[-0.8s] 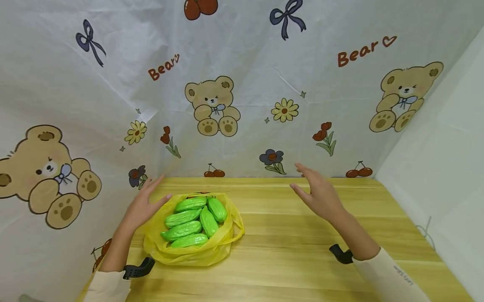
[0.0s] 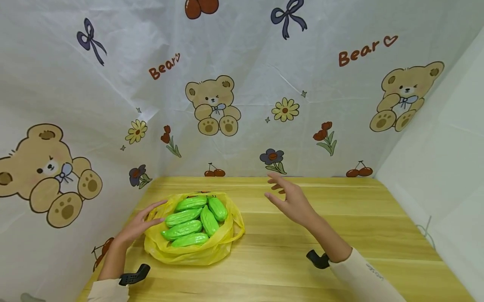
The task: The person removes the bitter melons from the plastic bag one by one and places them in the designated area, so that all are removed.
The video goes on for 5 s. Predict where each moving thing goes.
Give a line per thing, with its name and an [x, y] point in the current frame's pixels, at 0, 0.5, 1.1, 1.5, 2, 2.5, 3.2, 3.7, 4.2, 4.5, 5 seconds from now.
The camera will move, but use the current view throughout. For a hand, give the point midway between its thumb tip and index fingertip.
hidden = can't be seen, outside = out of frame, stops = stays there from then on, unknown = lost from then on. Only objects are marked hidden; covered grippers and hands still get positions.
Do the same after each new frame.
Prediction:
left hand: [166, 210] [165, 213] [167, 214] [167, 218] [167, 220] stops
right hand: [269, 185] [245, 191] [231, 202] [227, 203] [223, 203] [224, 207] [224, 212] [224, 214] [227, 211] [230, 210] [235, 206]

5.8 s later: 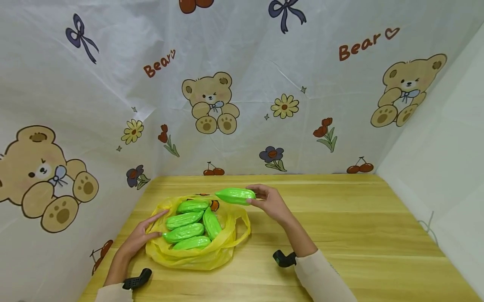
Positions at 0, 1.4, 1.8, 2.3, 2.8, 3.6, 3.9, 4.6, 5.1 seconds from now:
green bitter melon: [236, 196] [263, 185] [272, 185] [279, 187] [285, 190] [287, 197] stops
right hand: [249, 196] [279, 184] [287, 184] [296, 186] [302, 189] [302, 195] [303, 195] [303, 195] [307, 191]

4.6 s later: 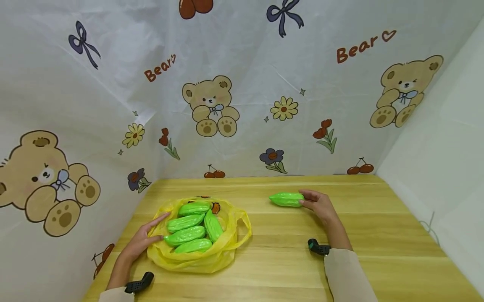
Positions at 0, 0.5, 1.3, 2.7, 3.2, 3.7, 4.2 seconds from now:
right hand: [304, 196] [308, 192] [306, 180] [244, 206] [226, 219] [217, 223] [220, 226]

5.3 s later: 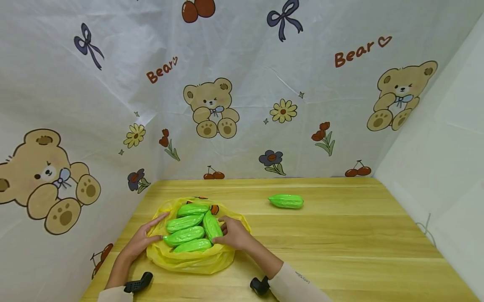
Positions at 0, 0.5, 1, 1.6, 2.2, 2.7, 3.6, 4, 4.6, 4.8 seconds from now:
green bitter melon: [213, 227] [213, 225] [212, 219] [210, 205] [206, 216] [203, 221] [208, 215] [220, 215] [239, 217] [245, 217]
right hand: [218, 232] [218, 229] [218, 224] [218, 212] [216, 221] [214, 225] [222, 217] [234, 217] [253, 218] [259, 219]

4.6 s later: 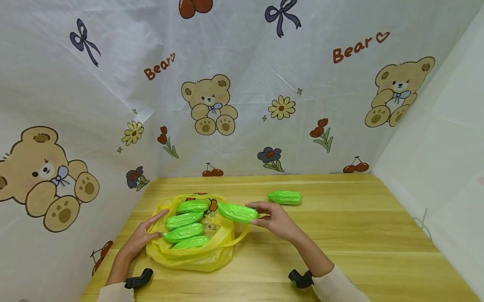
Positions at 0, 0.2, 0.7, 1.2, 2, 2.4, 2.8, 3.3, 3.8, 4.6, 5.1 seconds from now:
green bitter melon: [237, 213] [244, 214] [255, 210] [265, 206] [278, 202] [283, 203] [286, 204] stops
right hand: [252, 215] [258, 215] [270, 211] [279, 207] [294, 202] [299, 204] [303, 204] stops

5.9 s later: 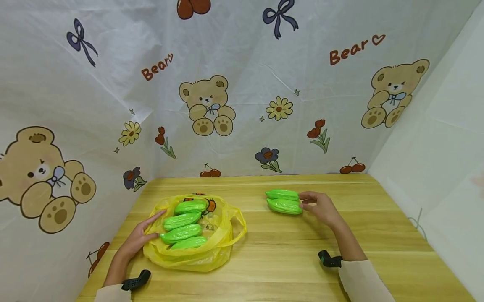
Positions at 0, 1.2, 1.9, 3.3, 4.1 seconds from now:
right hand: [303, 201] [275, 207] [252, 220] [206, 231] [200, 243]

